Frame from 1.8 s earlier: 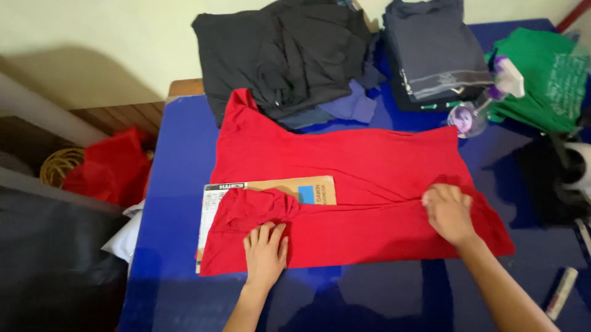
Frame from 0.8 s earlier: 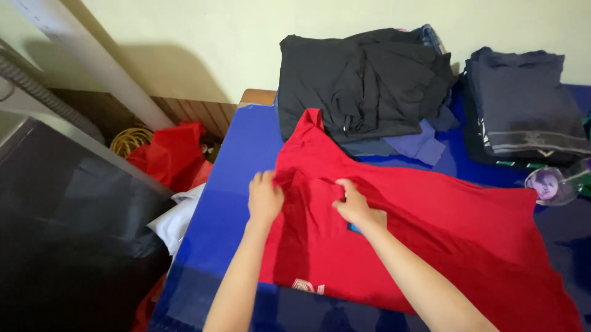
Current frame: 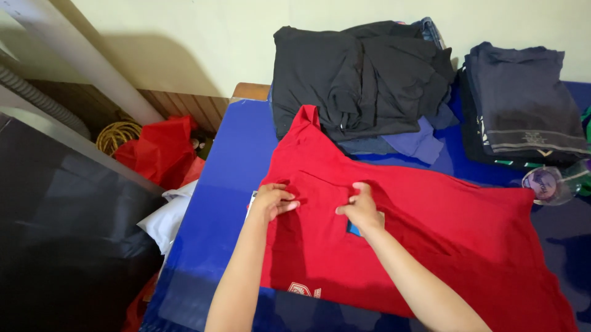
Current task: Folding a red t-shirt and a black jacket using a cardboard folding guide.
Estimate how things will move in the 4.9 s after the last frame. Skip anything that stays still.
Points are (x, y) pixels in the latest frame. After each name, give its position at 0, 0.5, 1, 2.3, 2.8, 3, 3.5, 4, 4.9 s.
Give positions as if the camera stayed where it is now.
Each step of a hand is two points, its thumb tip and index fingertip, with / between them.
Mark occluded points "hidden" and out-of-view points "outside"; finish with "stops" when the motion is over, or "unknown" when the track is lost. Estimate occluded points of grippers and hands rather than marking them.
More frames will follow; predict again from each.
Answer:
red PESO t-shirt: (406, 226) (407, 230) (408, 233) (400, 255) (398, 254) (397, 257) (396, 249) (394, 256) (398, 256)
left hand: (292, 197)/(284, 187) (280, 203)/(277, 193) (282, 219)/(284, 199) (268, 260)/(280, 251) (253, 282)/(268, 284) (270, 251)/(274, 241) (305, 202)/(301, 188) (315, 211)/(303, 192) (329, 228)/(316, 201)
right hand: (337, 212)/(355, 186) (342, 228)/(338, 213) (350, 216)/(345, 217) (558, 256)/(562, 249) (555, 290)/(555, 281) (570, 275)/(575, 268) (555, 282)/(559, 282) (574, 305)/(579, 308) (573, 284)/outside

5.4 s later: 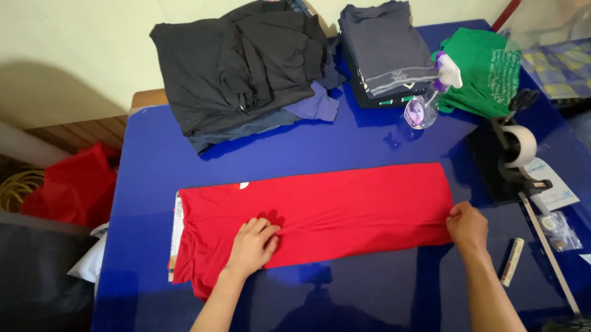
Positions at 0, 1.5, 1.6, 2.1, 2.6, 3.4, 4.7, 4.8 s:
red PESO t-shirt: (319, 219) (330, 221) (329, 219) (318, 213) (322, 211) (329, 215) (270, 224) (260, 229)
left hand: (274, 237)/(277, 227) (217, 209)/(199, 192) (218, 208)/(198, 192) (250, 262)/(239, 239) (222, 277)/(223, 272) (201, 243)/(204, 227) (195, 193)/(239, 202) (199, 196)/(206, 214)
right hand: (455, 222)/(453, 217) (435, 168)/(443, 169) (436, 166)/(444, 171) (331, 200)/(326, 188) (257, 264)/(253, 258) (270, 237)/(266, 224) (283, 208)/(281, 182) (290, 208)/(291, 184)

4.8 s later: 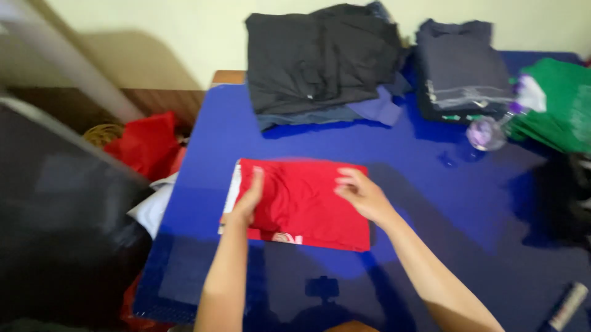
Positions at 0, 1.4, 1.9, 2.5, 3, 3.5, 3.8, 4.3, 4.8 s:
red PESO t-shirt: (303, 205) (287, 196) (308, 177) (344, 180) (340, 175) (345, 191) (345, 190) (409, 197) (402, 211)
cardboard folding guide: (232, 192) hidden (234, 139) (279, 150) (277, 142) (281, 190) (262, 198) (268, 187) (250, 182)
left hand: (257, 163)/(255, 183) (248, 184)/(236, 171) (252, 167)/(246, 156) (304, 170)/(309, 159) (283, 169)/(276, 155) (281, 162)/(281, 160) (246, 165)/(245, 165) (214, 182)/(206, 174) (355, 207)/(340, 201)
right hand: (337, 190)/(342, 169) (330, 182)/(328, 164) (386, 160)/(391, 149) (426, 160)/(429, 147) (401, 159)/(401, 153) (401, 155)/(404, 156) (401, 152)/(403, 157) (472, 184)/(482, 199) (449, 210)/(464, 197)

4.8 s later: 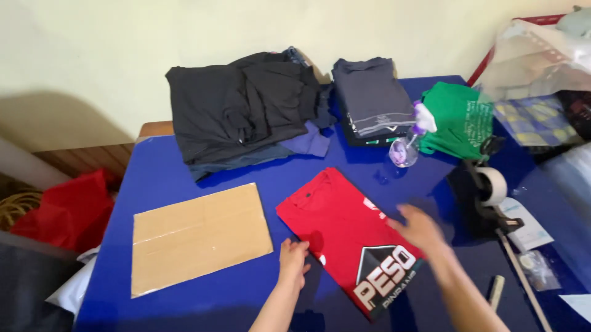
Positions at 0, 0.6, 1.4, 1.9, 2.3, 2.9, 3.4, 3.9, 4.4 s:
red PESO t-shirt: (349, 238) (367, 161) (377, 77) (375, 94) (376, 88) stops
cardboard folding guide: (200, 238) (200, 238) (200, 238) (200, 238) (200, 238) (187, 228) (105, 204) stops
black jacket: (245, 106) (245, 106) (245, 106) (245, 106) (245, 106) (252, 106) (274, 117) (292, 153) (240, 218)
left hand: (305, 243)/(291, 238) (341, 154)/(328, 136) (368, 97)/(358, 73) (359, 132)/(354, 116) (306, 162)/(299, 151) (264, 214)/(244, 199) (243, 166)/(211, 154) (304, 222)/(322, 217) (135, 265)/(118, 245)
right hand: (390, 228)/(400, 214) (394, 153)/(392, 125) (407, 93)/(408, 72) (409, 111)/(404, 103) (345, 113)/(340, 107) (247, 132)/(259, 114) (312, 164)/(314, 156) (345, 199)/(323, 178) (274, 244)/(261, 209)

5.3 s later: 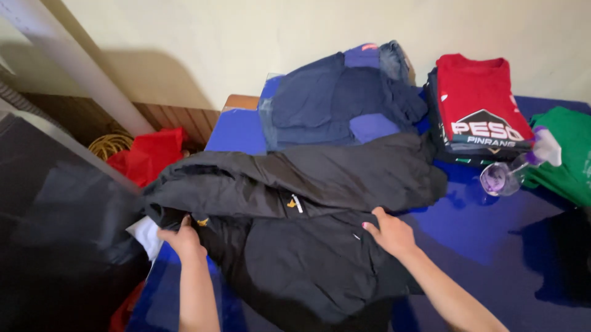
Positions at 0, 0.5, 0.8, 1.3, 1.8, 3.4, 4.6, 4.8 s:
black jacket: (300, 217) (353, 231) (358, 226) (349, 229) (333, 246) (307, 260) (377, 160) (365, 159)
left hand: (189, 214)/(160, 217) (286, 212)/(293, 204) (352, 236)/(354, 187) (284, 220)/(295, 211) (273, 212)/(279, 204) (168, 214)/(175, 216) (253, 147)/(230, 134) (250, 195)/(232, 170)
right hand: (368, 227)/(375, 218) (423, 226)/(426, 216) (423, 207)/(450, 177) (390, 111)/(407, 63) (426, 262)/(417, 247) (416, 250)/(423, 246) (464, 210)/(493, 194) (379, 268)/(388, 240)

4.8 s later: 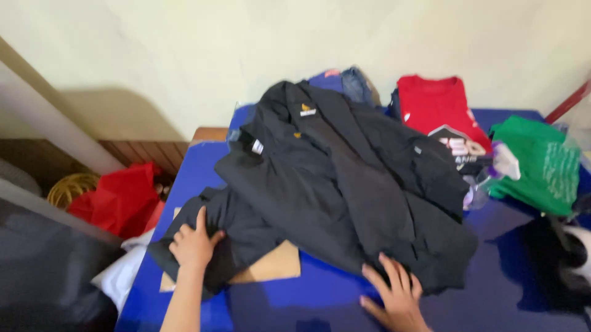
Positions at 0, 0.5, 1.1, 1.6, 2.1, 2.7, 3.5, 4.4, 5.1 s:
black jacket: (337, 184) (346, 206) (346, 223) (322, 239) (318, 219) (313, 195) (321, 212) (302, 205) (368, 209)
clear spray bottle with purple and white nozzle: (480, 187) (480, 187) (480, 187) (480, 187) (480, 187) (480, 187) (480, 187) (527, 198) (525, 239)
left hand: (223, 233)/(202, 208) (315, 294)/(317, 271) (289, 268)/(274, 234) (229, 307)/(229, 304) (283, 189)/(276, 174) (287, 110)/(279, 99) (246, 213)/(231, 195) (443, 226)/(434, 217) (482, 173)/(477, 139)
right hand: (363, 298)/(368, 267) (394, 297)/(369, 281) (416, 307)/(409, 280) (378, 254)/(363, 243) (429, 157)/(429, 147) (409, 134)/(422, 105) (451, 151)/(453, 148) (479, 195)/(493, 174) (440, 221)/(430, 208)

